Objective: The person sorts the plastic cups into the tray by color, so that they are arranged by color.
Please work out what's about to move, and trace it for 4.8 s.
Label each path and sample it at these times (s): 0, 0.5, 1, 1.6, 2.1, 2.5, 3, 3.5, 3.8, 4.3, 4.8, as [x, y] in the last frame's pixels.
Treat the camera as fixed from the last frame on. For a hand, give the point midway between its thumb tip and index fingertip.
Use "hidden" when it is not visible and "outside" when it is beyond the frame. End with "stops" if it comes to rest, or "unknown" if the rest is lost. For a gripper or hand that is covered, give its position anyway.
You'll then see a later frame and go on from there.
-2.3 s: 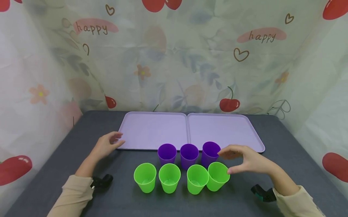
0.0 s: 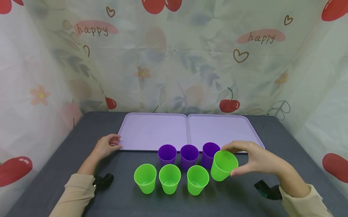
green plastic cup: [223, 166] [222, 156] [215, 145] [201, 136] [186, 131] [175, 127] [162, 128] [151, 129] [145, 131] [137, 131] [134, 137]
right hand: [224, 161] [223, 152] [217, 141] [203, 132] [187, 127] [176, 124] [163, 124] [152, 125] [146, 126] [138, 127] [135, 131]

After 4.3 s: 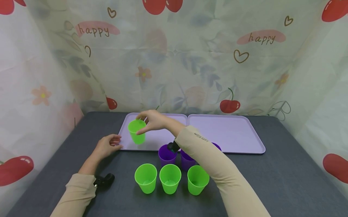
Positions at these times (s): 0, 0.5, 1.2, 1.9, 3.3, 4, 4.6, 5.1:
green plastic cup: [198, 180] [198, 180] [198, 180] [198, 180] [198, 180] [198, 180] [198, 179] [201, 174]
right hand: [139, 127] [136, 131] [136, 129] [157, 121] [198, 172] [197, 173] [197, 172] [201, 167]

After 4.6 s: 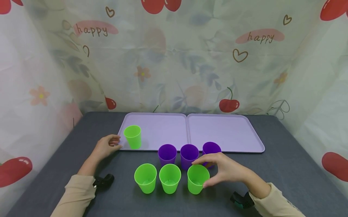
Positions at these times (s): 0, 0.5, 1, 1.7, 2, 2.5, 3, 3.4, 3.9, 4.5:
green plastic cup: [198, 179] [201, 173] [203, 167] [207, 151] [206, 145] [204, 139] [201, 133] [196, 130] [187, 129] [176, 128]
right hand: [197, 172] [201, 166] [204, 161] [208, 146] [208, 140] [205, 133] [202, 128] [197, 125] [187, 123] [177, 122]

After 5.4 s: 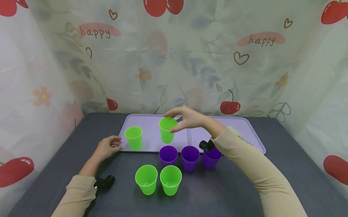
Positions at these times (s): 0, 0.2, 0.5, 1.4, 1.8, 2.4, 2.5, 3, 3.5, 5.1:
green plastic cup: [168, 130] [166, 130] [165, 130] [158, 134] [154, 137] [153, 138] stops
right hand: [168, 124] [166, 124] [164, 124] [157, 128] [153, 130] [152, 132] [152, 132] [151, 132] [152, 129] [175, 154]

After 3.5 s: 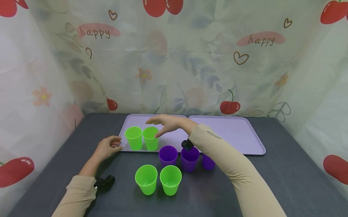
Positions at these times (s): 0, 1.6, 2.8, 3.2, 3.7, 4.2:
right hand: [152, 129] [175, 154] [172, 174] [172, 174] [173, 173] [174, 171]

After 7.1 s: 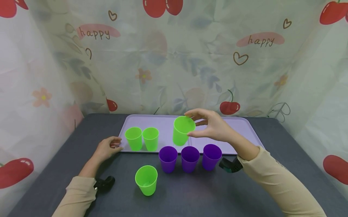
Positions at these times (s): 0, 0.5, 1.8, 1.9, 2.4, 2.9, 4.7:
green plastic cup: [183, 130] [181, 128] [175, 129] [173, 130] [171, 132] [169, 133] [167, 137]
right hand: [186, 125] [183, 123] [175, 122] [175, 123] [172, 125] [170, 126] [168, 123]

